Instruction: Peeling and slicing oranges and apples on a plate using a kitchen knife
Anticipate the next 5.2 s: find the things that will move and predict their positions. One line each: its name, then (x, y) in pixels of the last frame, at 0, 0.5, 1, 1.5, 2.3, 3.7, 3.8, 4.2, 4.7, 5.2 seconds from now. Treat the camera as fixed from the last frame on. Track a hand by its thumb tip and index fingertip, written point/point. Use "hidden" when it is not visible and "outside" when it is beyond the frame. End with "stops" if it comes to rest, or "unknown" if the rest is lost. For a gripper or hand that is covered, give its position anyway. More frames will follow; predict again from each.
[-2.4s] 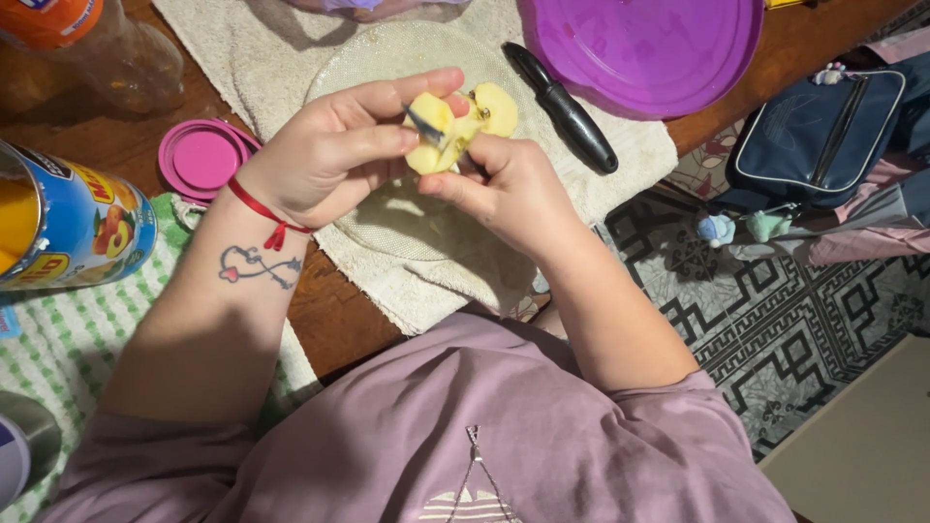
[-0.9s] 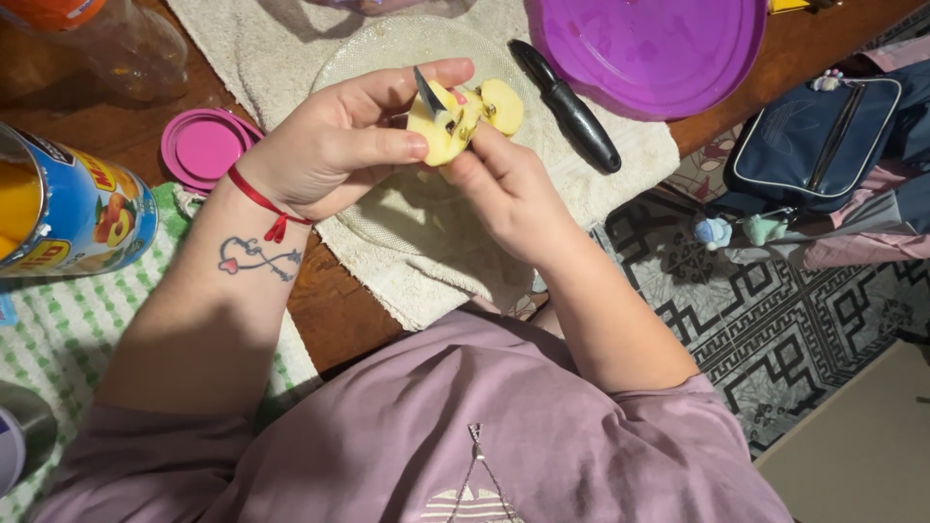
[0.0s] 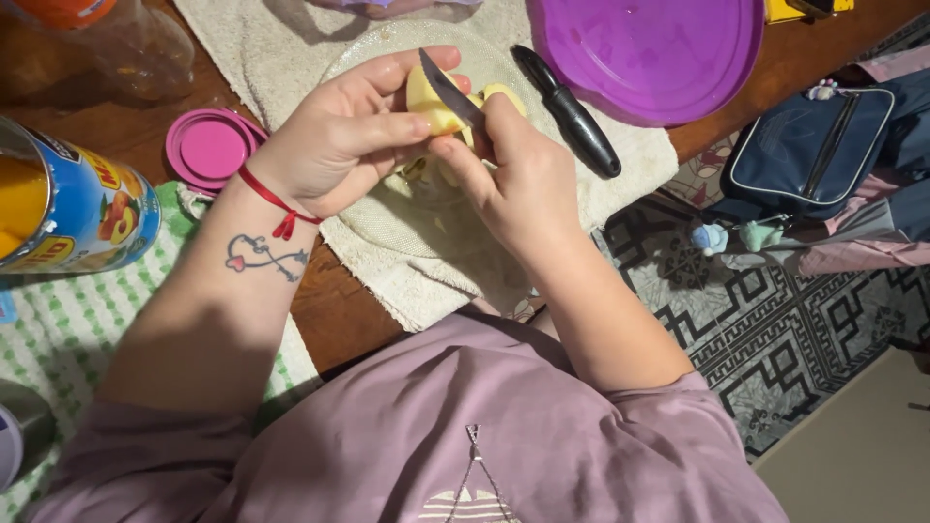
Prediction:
black-handled paring knife: (474, 119) (465, 141) (491, 125) (511, 135) (529, 143) (469, 201) (469, 198) (470, 153) (459, 174) (476, 133)
peeled apple quarter: (432, 99) (439, 96) (423, 93) (424, 101) (430, 128) (429, 81) (429, 80) (433, 86) (427, 62) (406, 48)
left hand: (433, 124)/(457, 59) (439, 133)/(453, 47) (423, 121)/(443, 49) (425, 125)/(450, 65) (435, 155)/(474, 89) (421, 92)/(465, 64) (423, 93)/(464, 52) (408, 65)/(454, 85) (362, 40)/(456, 39) (350, 26)/(426, 14)
right hand: (436, 145)/(492, 155) (450, 148)/(486, 180) (497, 125)/(527, 166) (490, 124)/(542, 166) (474, 132)/(538, 161) (453, 151)/(484, 226) (457, 146)/(485, 215) (461, 135)/(508, 201) (450, 123)/(481, 199) (474, 125)/(510, 190)

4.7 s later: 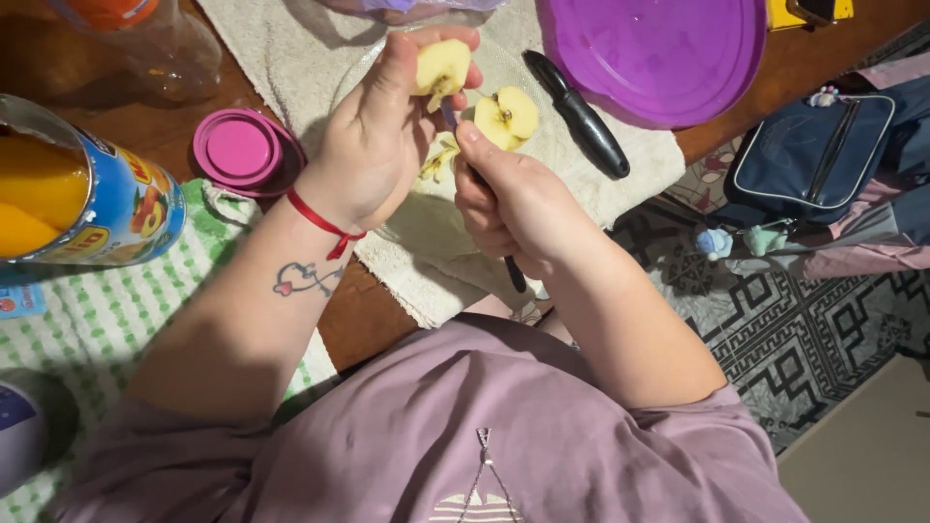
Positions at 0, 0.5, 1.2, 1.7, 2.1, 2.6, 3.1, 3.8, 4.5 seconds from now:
black-handled paring knife: (474, 171) (490, 134) (481, 129) (482, 144) (513, 157) (525, 182) (628, 208) (672, 239) (674, 259)
peeled apple quarter: (440, 67) (418, 55) (430, 63) (429, 63) (394, 67) (425, 78) (453, 88) stops
peeled apple quarter: (412, 155) (412, 155) (412, 155) (412, 155) (412, 155) (411, 149) (410, 144) (426, 89) (426, 89)
pile of apple core scraps: (439, 160) (439, 160) (439, 160) (439, 160) (439, 160) (439, 160) (439, 160) (490, 167) (457, 194)
left hand: (388, 41)/(473, 43) (373, 30)/(444, 20) (395, 47)/(452, 26) (393, 43)/(451, 26) (412, 69)/(402, 56) (469, 136)/(467, 129) (375, 142)/(401, 133) (490, 175)/(479, 140) (485, 246)/(459, 195)
right hand: (466, 123)/(495, 196) (488, 125)/(522, 188) (479, 124)/(508, 183) (483, 128)/(508, 198) (507, 162)/(539, 176) (518, 186)/(533, 202) (617, 212)/(625, 223) (670, 247)/(669, 253) (674, 265)/(669, 266)

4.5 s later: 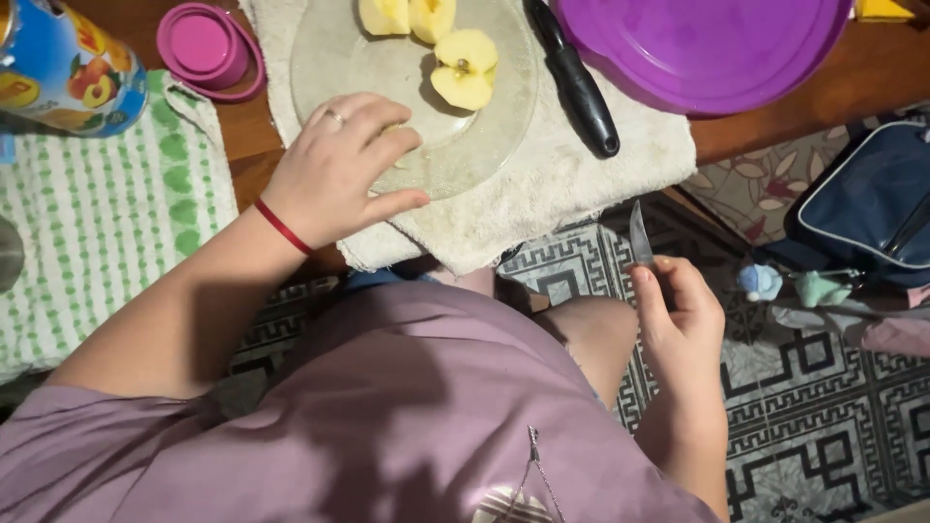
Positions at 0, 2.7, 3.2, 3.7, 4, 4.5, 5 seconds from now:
black-handled paring knife: (645, 264) (616, 248) (583, 208) (532, 173) (507, 155) (490, 89) (477, 124)
large peeled apple piece: (464, 68) (464, 68) (464, 68) (432, 140) (426, 130) (448, 119) (440, 89)
right hand: (642, 272)/(639, 272) (615, 255)/(610, 254) (585, 227)/(582, 196) (533, 188)/(522, 185) (510, 166)/(497, 171) (438, 157)/(481, 135) (471, 143)/(478, 149)

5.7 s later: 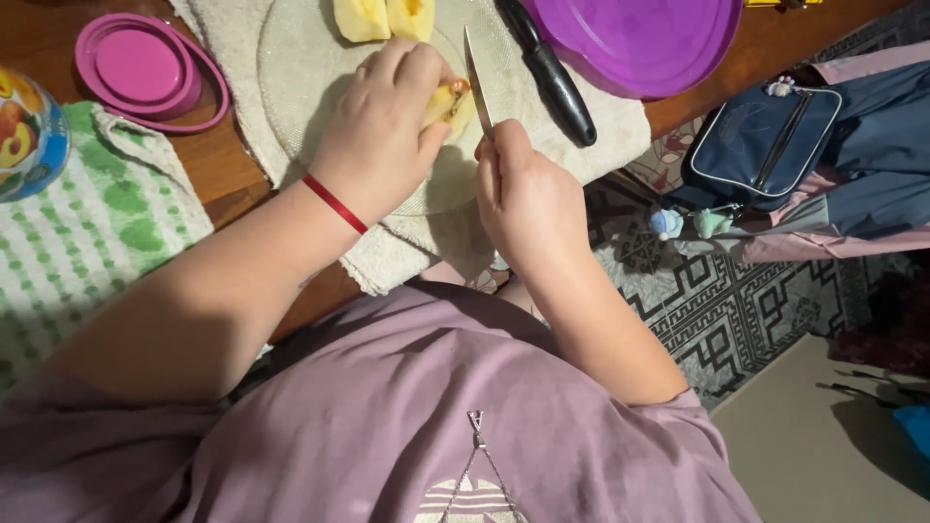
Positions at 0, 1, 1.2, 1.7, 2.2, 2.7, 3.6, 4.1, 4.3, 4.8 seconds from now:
black-handled paring knife: (488, 131) (461, 140) (461, 135) (438, 127) (417, 98) (441, 150) (475, 92) (456, 113) (477, 94) (468, 83)
large peeled apple piece: (448, 108) (452, 115) (451, 113) (444, 110) (440, 94) (462, 86) stops
peeled apple quarter: hidden hidden hidden hidden hidden (392, 63) (415, 116) (411, 118) (426, 109) (431, 109)
left hand: (437, 124)/(436, 85) (415, 120)/(444, 80) (426, 114)/(440, 91) (422, 124)/(428, 84) (408, 107)/(420, 74) (395, 76)/(393, 34) (403, 120)/(440, 86) (414, 126)/(456, 88) (407, 148)/(459, 66) (418, 158)/(453, 84)
right hand: (489, 151)/(495, 161) (467, 167)/(478, 177) (468, 163)/(482, 172) (398, 187)/(423, 172) (420, 143)/(406, 149) (432, 191)/(438, 205) (438, 136)/(500, 122) (445, 136)/(483, 137) (457, 110)/(490, 126) (422, 165)/(485, 133)

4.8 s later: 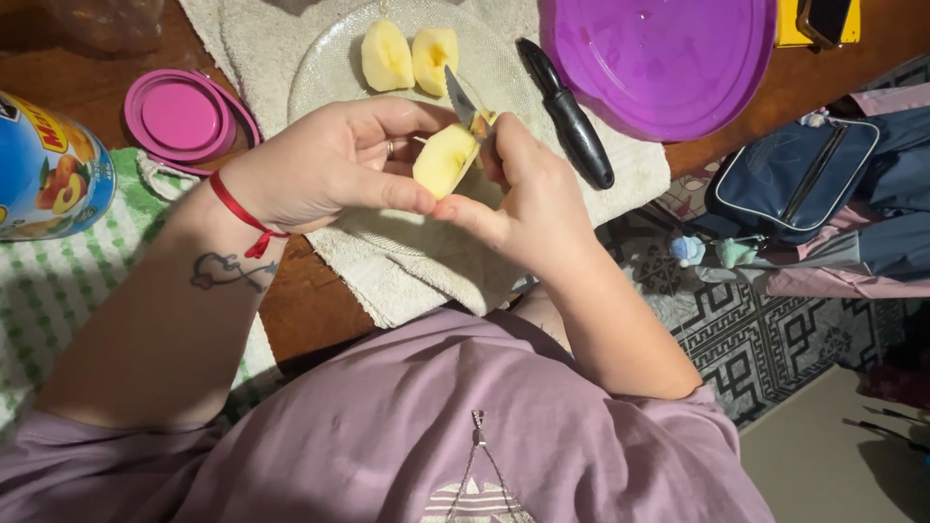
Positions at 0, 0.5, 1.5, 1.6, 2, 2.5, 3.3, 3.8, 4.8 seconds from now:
black-handled paring knife: (482, 134) (469, 155) (483, 149) (491, 153) (482, 150) (467, 162) (500, 162) (522, 120) (515, 145)
large peeled apple piece: (479, 126) (479, 126) (479, 126) (479, 126) (479, 126) (479, 126) (479, 126) (479, 126) (462, 154)
peeled apple quarter: (445, 160) (439, 162) (430, 152) (433, 157) (442, 166) (447, 162) (381, 132) (383, 122) (387, 98)
left hand: (430, 207)/(467, 135) (433, 211)/(460, 129) (420, 195)/(454, 110) (422, 200)/(459, 115) (431, 209)/(454, 134) (434, 204)/(472, 125) (372, 153)/(409, 84) (446, 149)/(451, 119) (458, 168)/(465, 177)
right hand: (434, 214)/(498, 179) (440, 206)/(484, 199) (478, 162)/(494, 200) (431, 215)/(499, 191) (426, 220)/(495, 185) (459, 173)/(469, 202) (494, 174)/(498, 186) (468, 174)/(507, 86) (478, 179)/(532, 169)

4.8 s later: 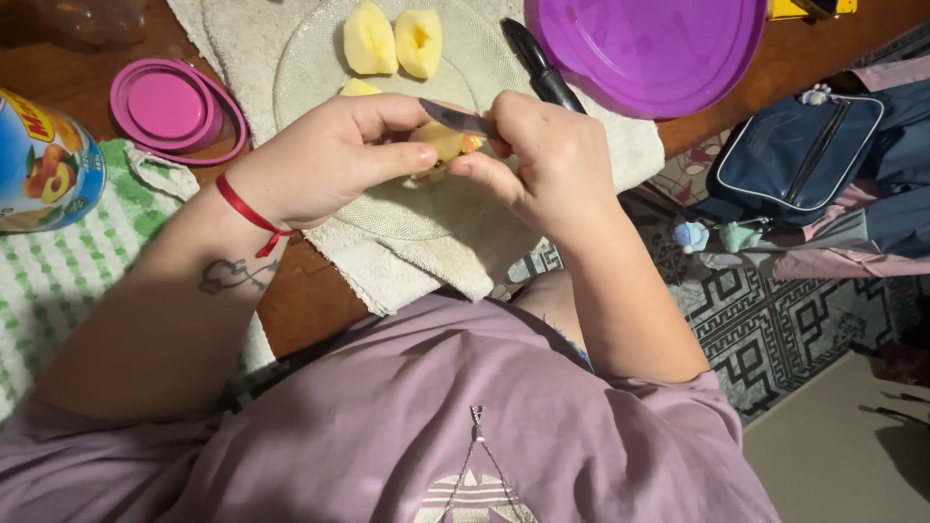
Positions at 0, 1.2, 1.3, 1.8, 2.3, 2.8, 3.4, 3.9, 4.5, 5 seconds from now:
black-handled paring knife: (491, 129) (488, 128) (484, 127) (472, 137) (470, 138) (457, 159) (463, 163) (467, 165) (620, 199) (653, 230)
large peeled apple piece: (443, 142) (446, 149) (445, 151) (442, 142) (443, 146) (441, 129) (443, 128) (365, 82) (338, 84) (338, 84)
apple core trimmings: (429, 176) hidden hidden hidden hidden hidden (479, 136) (451, 144) (452, 147) (467, 143)
left hand: (437, 155)/(444, 164) (430, 184)/(459, 114) (429, 190)/(458, 117) (432, 178)/(468, 102) (428, 177)/(471, 121) (433, 174)/(467, 91) (436, 174)/(466, 99) (359, 115)/(389, 37) (389, 144)/(424, 119) (452, 164)/(460, 112)
right hand: (455, 164)/(512, 154) (445, 216)/(502, 166) (442, 211)/(500, 168) (440, 192)/(496, 180) (441, 192)/(496, 180) (446, 175)/(467, 193) (452, 174)/(479, 182) (464, 151)/(508, 209) (628, 206)/(624, 244) (663, 242)/(651, 274)

